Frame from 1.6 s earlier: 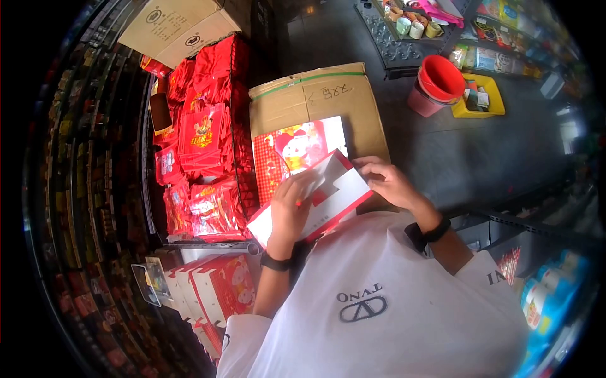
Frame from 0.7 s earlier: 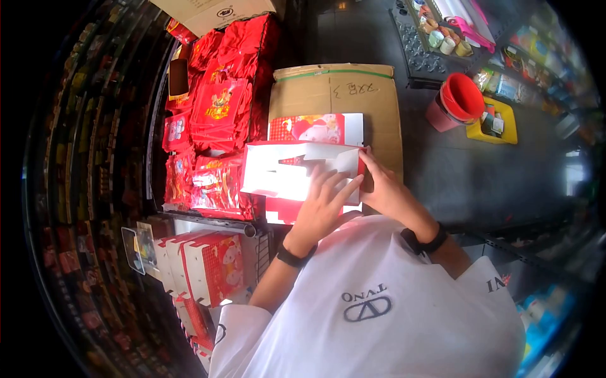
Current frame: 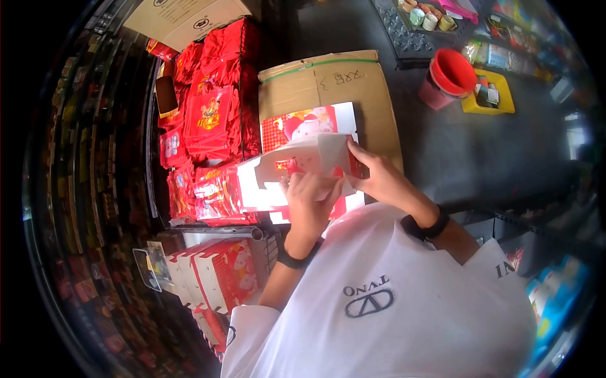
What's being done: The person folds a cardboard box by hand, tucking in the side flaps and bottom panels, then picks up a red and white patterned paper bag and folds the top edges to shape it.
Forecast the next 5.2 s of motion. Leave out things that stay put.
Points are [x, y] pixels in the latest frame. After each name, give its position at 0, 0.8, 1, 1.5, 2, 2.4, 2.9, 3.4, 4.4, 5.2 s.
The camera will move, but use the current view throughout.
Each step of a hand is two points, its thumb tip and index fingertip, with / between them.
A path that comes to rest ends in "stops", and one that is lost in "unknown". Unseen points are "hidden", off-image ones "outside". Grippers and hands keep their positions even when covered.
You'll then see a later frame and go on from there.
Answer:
red and white patterned gift box: [298, 172] [297, 182] [297, 184] [297, 188] [296, 189] [292, 183] [287, 192] [285, 197] [284, 203] [288, 205]
left hand: [337, 181]/[332, 182] [332, 192]/[331, 183] [325, 189]/[324, 184] [318, 186]/[321, 180] [323, 178]/[323, 170] [317, 189]/[319, 176] [310, 174]/[304, 159] [306, 189]/[305, 184] [317, 202]/[293, 177] [309, 197]/[304, 178]
right hand: [349, 177]/[349, 137] [345, 182]/[346, 150] [344, 181]/[340, 151] [347, 181]/[337, 153] [348, 182]/[332, 150] [350, 175]/[325, 150] [352, 183]/[321, 169] [329, 191]/[314, 164] [314, 180]/[312, 145] [324, 165]/[322, 142]

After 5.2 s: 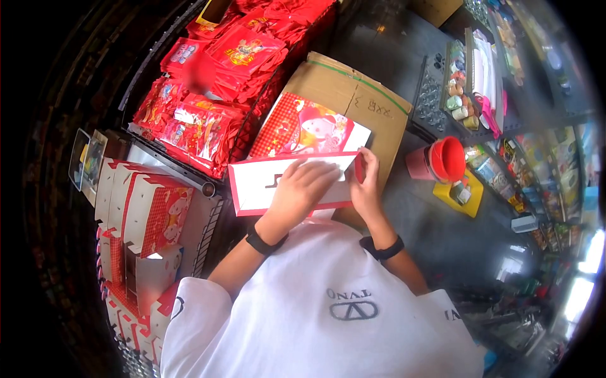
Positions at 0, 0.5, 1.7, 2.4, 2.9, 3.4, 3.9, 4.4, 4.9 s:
red and white patterned gift box: [295, 183] [291, 159] [285, 144] [302, 145] [308, 141] [313, 140] [311, 140] [331, 155] [336, 167]
left hand: [326, 188]/[337, 169] [321, 180]/[326, 167] [298, 168]/[278, 129] unknown
right hand: [347, 168]/[358, 150] [347, 178]/[353, 150] [307, 175]/[314, 137] [314, 175]/[330, 135] [325, 172]/[339, 134] [328, 171]/[341, 135] [323, 174]/[339, 137] [333, 129]/[363, 104] [336, 140]/[354, 109]

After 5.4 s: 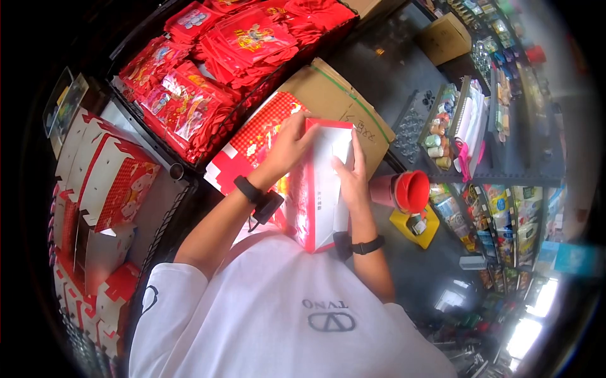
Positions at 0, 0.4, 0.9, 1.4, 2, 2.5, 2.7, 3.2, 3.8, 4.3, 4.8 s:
red and white patterned gift box: [323, 186] [321, 186] [322, 187] [320, 187] [306, 175] [308, 170] [291, 185] [292, 185] [304, 185] [301, 182] [325, 162]
left hand: [317, 127]/[315, 118] [320, 130]/[315, 118] [319, 130]/[316, 119] [316, 132]/[313, 118] [285, 124]/[283, 115] [247, 147]/[236, 140] [245, 168]/[238, 157] [247, 151]/[242, 139] [258, 134]/[265, 138] [250, 131]/[259, 139] [270, 163]/[270, 130]
right hand: [331, 158]/[352, 130] [334, 156]/[347, 132] [338, 151]/[348, 134] [336, 147]/[354, 128] [307, 207]/[320, 176] [367, 190]/[369, 175] [345, 179]/[349, 176] [351, 175]/[341, 175] [356, 174]/[349, 172] [360, 166]/[346, 167] [386, 163]/[373, 158]

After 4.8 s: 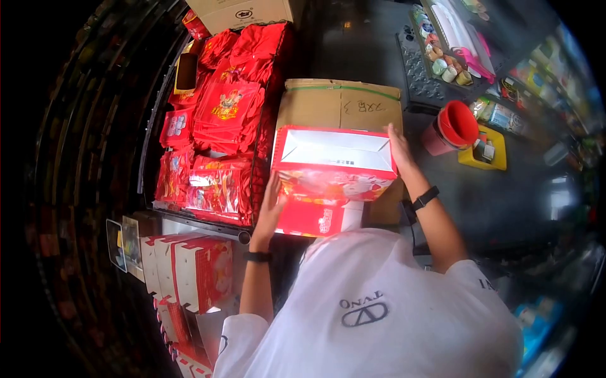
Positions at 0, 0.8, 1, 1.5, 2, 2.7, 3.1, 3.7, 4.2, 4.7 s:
red and white patterned gift box: [333, 164] [330, 157] [331, 162] [329, 156] [334, 165] [336, 176] [333, 177] [328, 182] stops
left hand: [287, 195]/[274, 171] [282, 152]/[280, 137] [280, 158]/[282, 148] [292, 183]/[292, 180] [278, 190]/[276, 186] [285, 190]/[277, 173] [308, 199]/[289, 174] [314, 203]/[285, 180] [311, 202]/[290, 180] [314, 199]/[295, 181]
right hand: [388, 126]/[379, 129] [373, 161]/[371, 151] [377, 160]/[373, 150] [375, 163]/[372, 160] [393, 150]/[389, 144] [394, 159]/[395, 145] [348, 177]/[345, 168] [307, 195]/[303, 171] [307, 188]/[303, 166] [309, 182]/[297, 154]

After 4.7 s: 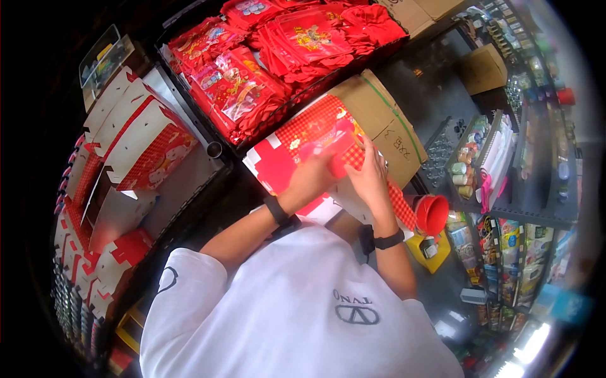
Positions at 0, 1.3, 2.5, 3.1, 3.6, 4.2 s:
red and white patterned gift box: [358, 178] [362, 183] [365, 187] [375, 180] stops
left hand: [338, 180]/[334, 152] [329, 153]/[327, 157] [335, 203]/[356, 170] [339, 206]/[339, 163] [341, 200]/[336, 155] [336, 201]/[330, 143]
right hand: [347, 164]/[362, 136] [347, 166]/[364, 144] [375, 167]/[373, 166] [359, 171]/[361, 161] [357, 169]/[360, 155] [360, 185]/[364, 171]

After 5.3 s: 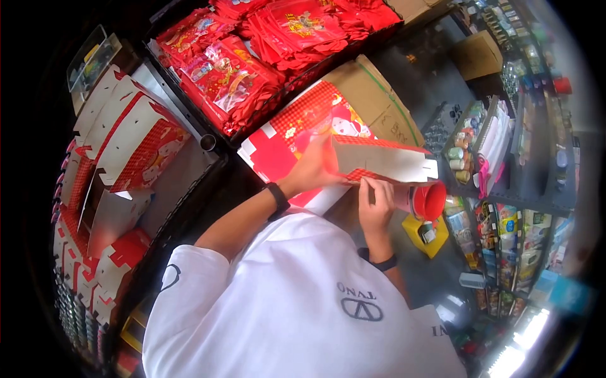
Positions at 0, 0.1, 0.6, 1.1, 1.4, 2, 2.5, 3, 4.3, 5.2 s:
red and white patterned gift box: [373, 161] [373, 159] [379, 139] [379, 144] [379, 143] [377, 140] [371, 129] [364, 126] [360, 129] [362, 124]
left hand: [346, 182]/[330, 131] [349, 175]/[329, 125] [368, 157]/[365, 115] [368, 156]/[371, 115] [367, 155]/[370, 116] [365, 152]/[375, 130] [357, 157]/[368, 139] [332, 168]/[341, 161] [326, 181]/[335, 175] [334, 180]/[334, 170]
right hand: [361, 183]/[368, 175] [355, 181]/[381, 166] [394, 156]/[391, 158] [384, 156]/[414, 146] [387, 155]/[411, 144] [395, 154]/[408, 141] [384, 162]/[394, 149] [357, 180]/[364, 169] [351, 186]/[356, 180] [346, 183]/[366, 164]

